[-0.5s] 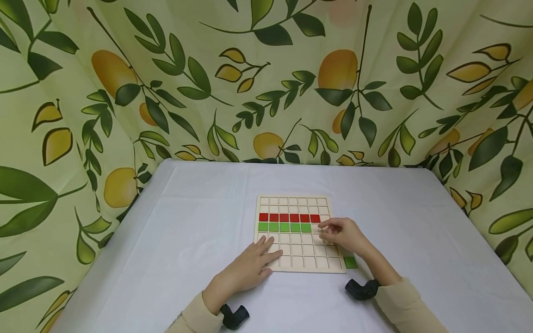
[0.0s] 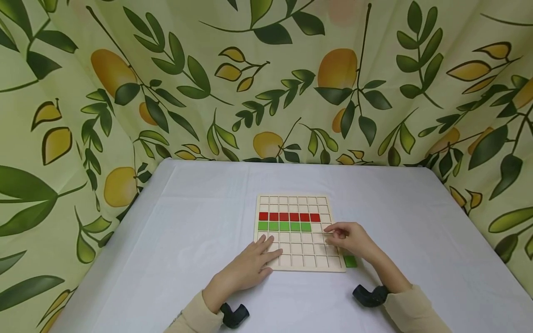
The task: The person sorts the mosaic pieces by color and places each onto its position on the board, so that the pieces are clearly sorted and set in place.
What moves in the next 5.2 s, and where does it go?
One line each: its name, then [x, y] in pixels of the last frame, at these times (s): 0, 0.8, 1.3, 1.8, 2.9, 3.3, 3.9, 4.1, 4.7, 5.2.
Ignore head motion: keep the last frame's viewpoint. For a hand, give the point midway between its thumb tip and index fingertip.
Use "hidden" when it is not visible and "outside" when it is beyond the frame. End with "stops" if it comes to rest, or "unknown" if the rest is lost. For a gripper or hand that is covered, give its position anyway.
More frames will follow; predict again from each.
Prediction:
green square mosaic tile: [351, 262] [351, 262] [351, 262] [351, 262] [350, 255] [350, 254] [350, 253] [350, 252] [350, 248] [348, 245]
right hand: [328, 239] [338, 245] [346, 252] [352, 259] [354, 260] [355, 259] [354, 258] [354, 257] [356, 253] [354, 250]

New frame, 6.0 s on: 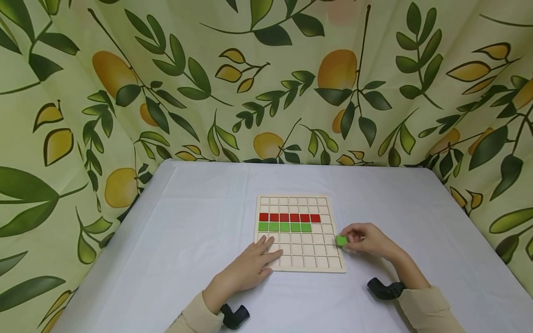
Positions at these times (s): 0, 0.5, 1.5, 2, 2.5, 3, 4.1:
green square mosaic tile: [341, 240] [337, 238] [327, 233] [324, 231] [320, 229] stops
right hand: [348, 245] [342, 243] [333, 238] [328, 235] [325, 232] stops

